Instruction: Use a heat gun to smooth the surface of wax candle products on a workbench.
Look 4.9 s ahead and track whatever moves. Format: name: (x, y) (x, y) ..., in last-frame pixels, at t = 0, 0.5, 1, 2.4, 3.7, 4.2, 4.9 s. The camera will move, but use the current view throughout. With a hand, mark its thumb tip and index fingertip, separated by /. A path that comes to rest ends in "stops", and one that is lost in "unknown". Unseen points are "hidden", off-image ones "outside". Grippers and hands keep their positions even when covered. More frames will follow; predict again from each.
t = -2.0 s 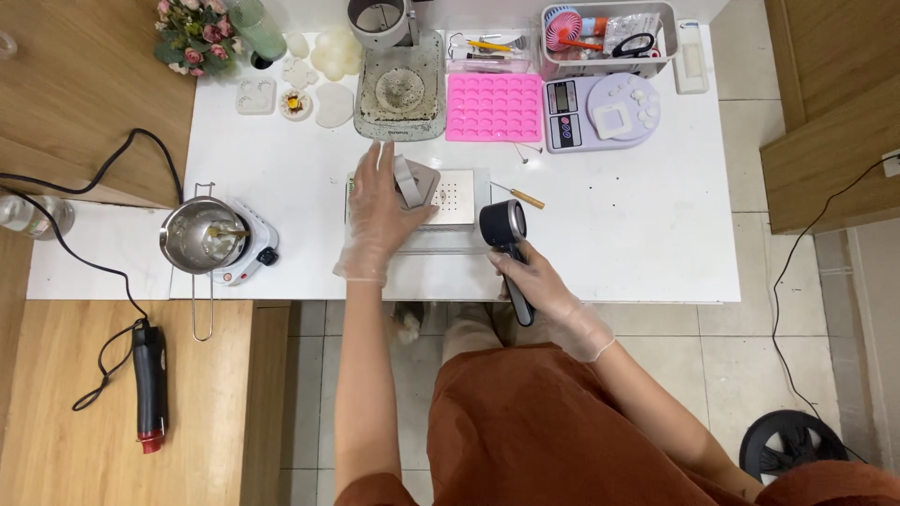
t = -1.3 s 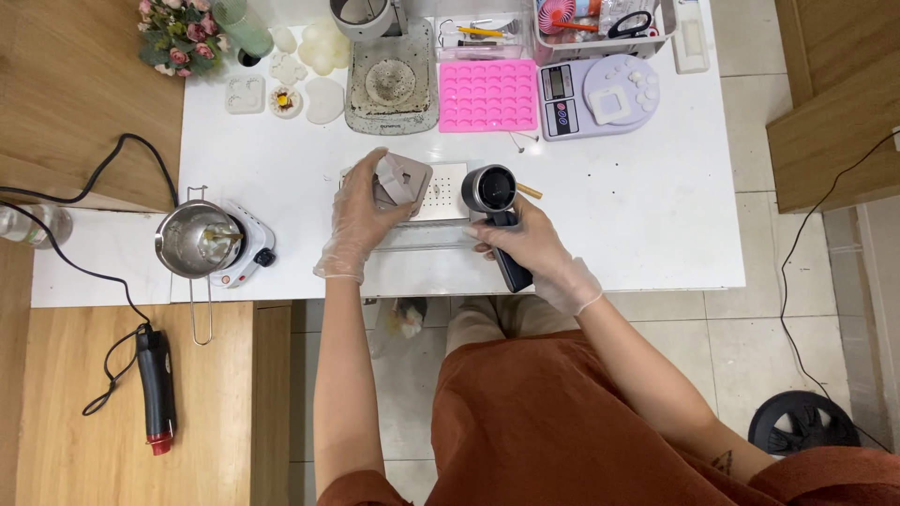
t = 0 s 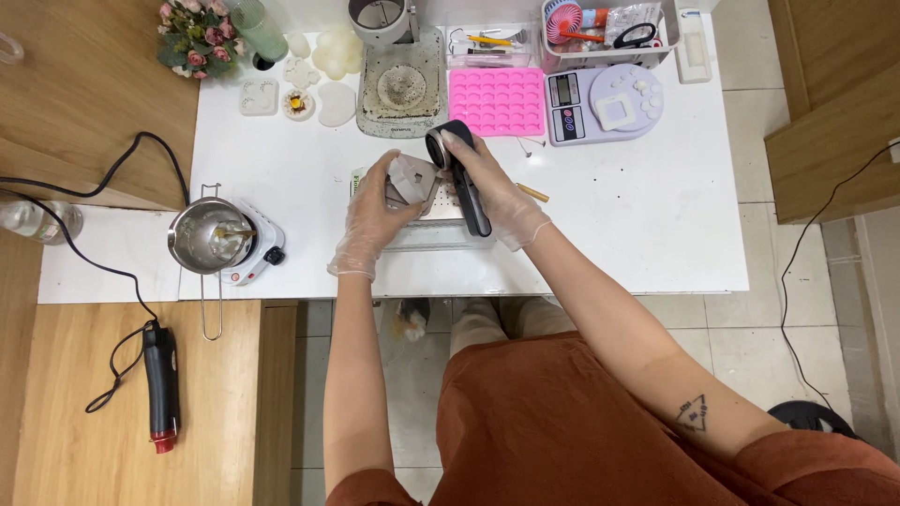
black and silver handheld fan: (460, 174) (458, 188) stops
left hand: (424, 211)/(396, 151) (420, 209)/(394, 151) (431, 201)/(326, 158) (424, 211)/(397, 149) unknown
right hand: (448, 134)/(446, 137) (444, 137)/(444, 151) (440, 141)/(448, 160) (442, 136)/(442, 162) stops

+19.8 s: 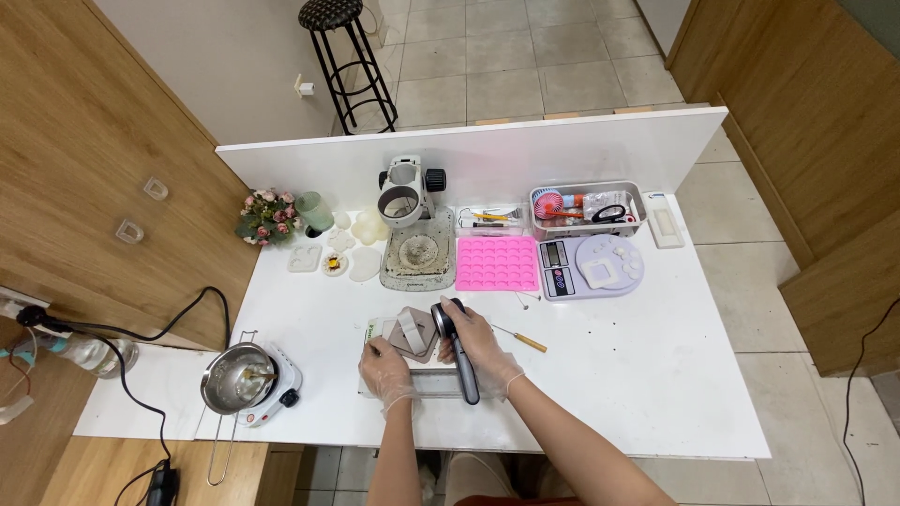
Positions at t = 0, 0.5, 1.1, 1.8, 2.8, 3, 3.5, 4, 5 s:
right hand: (445, 300)/(445, 325) (446, 300)/(445, 327) (447, 302)/(445, 327) (446, 305)/(445, 337) (442, 305)/(437, 340) (442, 306)/(435, 340) (440, 308)/(435, 341) (440, 306)/(439, 338) (442, 307)/(441, 333)

